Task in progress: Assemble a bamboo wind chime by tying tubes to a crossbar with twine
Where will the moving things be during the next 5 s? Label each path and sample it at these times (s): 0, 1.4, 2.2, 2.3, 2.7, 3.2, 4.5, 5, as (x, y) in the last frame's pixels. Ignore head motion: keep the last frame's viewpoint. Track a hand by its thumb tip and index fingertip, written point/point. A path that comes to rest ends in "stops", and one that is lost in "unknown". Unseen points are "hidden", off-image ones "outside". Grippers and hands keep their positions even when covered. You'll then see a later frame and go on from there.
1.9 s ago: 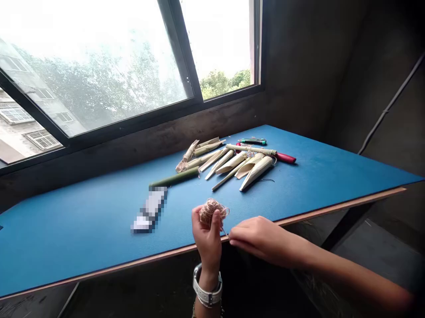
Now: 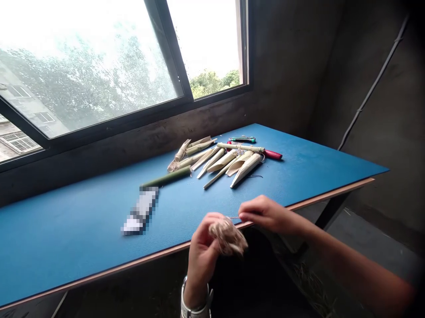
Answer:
ball of twine: (228, 237) (238, 232) (215, 217) (223, 224) (206, 220) (211, 234) hidden hidden
left hand: (225, 233)/(226, 225) (237, 236)/(240, 219) (216, 221)/(214, 207) (219, 226)/(227, 214) (219, 217)/(212, 215) (219, 228)/(222, 223) unknown
right hand: (238, 220)/(243, 228) (241, 217)/(246, 221) (250, 251)/(257, 259) (253, 226)/(258, 233) (262, 196)/(268, 205) (304, 145)/(303, 157) (324, 134)/(329, 141) (338, 142)/(341, 149)

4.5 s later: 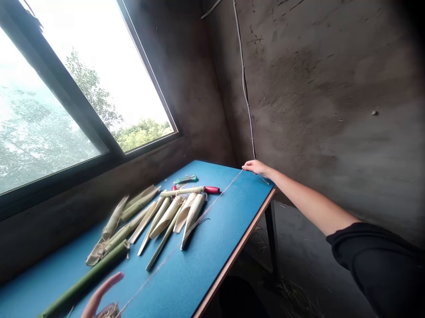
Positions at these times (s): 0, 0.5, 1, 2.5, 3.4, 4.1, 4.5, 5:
ball of twine: hidden hidden hidden (147, 263) (169, 254) (178, 243) (180, 245) (164, 263)
red-handled knife: (211, 190) (211, 190) (211, 190) (215, 185) (195, 224) (199, 223) (194, 217) (178, 212)
right hand: (238, 167)/(245, 171) (249, 169)/(254, 173) (206, 219)/(196, 212) (217, 194)/(216, 188) (192, 234)/(195, 229) (196, 232)/(200, 225) (186, 225)/(195, 215) (166, 225)/(174, 212)

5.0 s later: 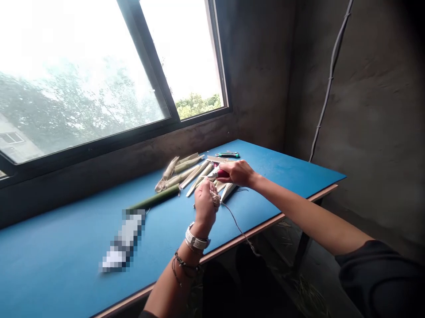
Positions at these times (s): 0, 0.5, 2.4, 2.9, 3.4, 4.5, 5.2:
ball of twine: (214, 199) hidden hidden hidden hidden (149, 186) (149, 186)
cut length of twine: hidden (289, 283) hidden hidden (236, 204) (271, 206) (290, 188)
red-handled knife: (220, 174) (228, 140) (268, 176) stops
left hand: (208, 178)/(210, 193) (226, 201)/(243, 227) (107, 211)/(104, 217) (144, 184)/(143, 187) (156, 182)/(157, 179) unknown
right hand: (214, 178)/(220, 172) (226, 144)/(233, 148) unknown

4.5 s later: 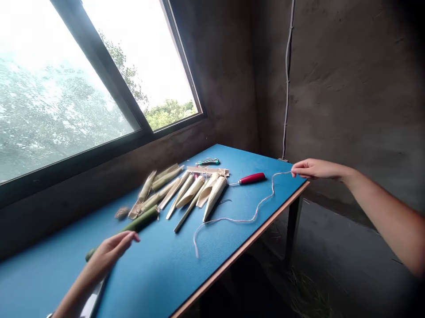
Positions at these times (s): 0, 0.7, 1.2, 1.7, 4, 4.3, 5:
cut length of twine: (256, 215) (270, 198) (274, 199) (277, 201) hidden (283, 313) (238, 297)
pale slant-cut bamboo tube: (169, 195) (169, 195) (169, 195) (169, 195) hidden hidden outside
thin bamboo stick: (189, 210) (189, 210) (188, 200) (185, 226) (182, 248) stops
right hand: (287, 171)/(293, 178) (203, 242)/(194, 231) (227, 214)/(228, 219) (227, 216)/(228, 222) unknown

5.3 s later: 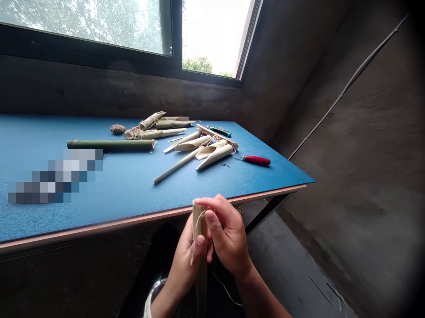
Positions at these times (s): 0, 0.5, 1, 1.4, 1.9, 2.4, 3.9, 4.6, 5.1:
cut length of twine: (205, 216) (209, 226) (211, 242) (206, 235) (199, 231) (204, 226) (202, 219) (205, 221) (201, 229)
pale slant-cut bamboo tube: (200, 252) (201, 251) (193, 246) (184, 243) (183, 250) (186, 251) (188, 252) (188, 235) (183, 241)
thin curved wire: (224, 164) (224, 164) (226, 166) (228, 168) (205, 216) (207, 217) (211, 218) (210, 225) (201, 253)
left hand: (205, 231)/(213, 211) (200, 215)/(213, 211) (195, 211)/(204, 220) (187, 208)/(195, 220) (183, 211)/(193, 218) (186, 214)/(195, 224) (188, 217)/(197, 225) (189, 234)/(195, 227) unknown
right hand: (204, 215)/(195, 205) (203, 218)/(198, 205) (226, 167)/(224, 163) (238, 171)/(234, 171) (221, 224)/(214, 212) (221, 226)/(216, 216) (224, 229)/(220, 218) (226, 239)/(222, 226) (215, 260)/(210, 252)

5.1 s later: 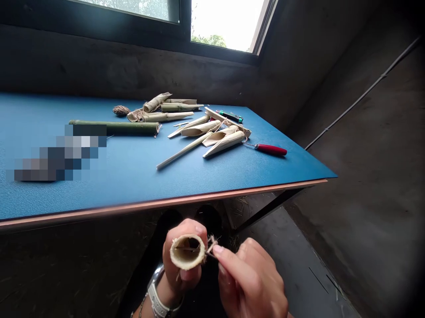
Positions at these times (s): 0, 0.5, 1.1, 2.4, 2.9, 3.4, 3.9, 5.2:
cut length of twine: (207, 223) (201, 232) (204, 228) (210, 237) (190, 233) (182, 226) (185, 201) (195, 207)
red-handled knife: (268, 149) (268, 149) (268, 149) (250, 179) (203, 155) (160, 132) stops
pale slant-cut bamboo tube: (186, 235) (180, 241) (185, 235) (185, 233) (161, 237) (161, 230) (179, 237) (183, 242)
thin curved wire: (207, 253) (223, 253) (218, 232) hidden hidden (194, 193) (214, 231) (216, 229)
right hand: (223, 261)/(218, 252) (245, 257)/(238, 250) (234, 248)/(230, 233) (242, 180)/(245, 175) (166, 137)/(167, 137) (171, 186)/(172, 178) (187, 199)/(187, 206) (196, 212)/(198, 199)

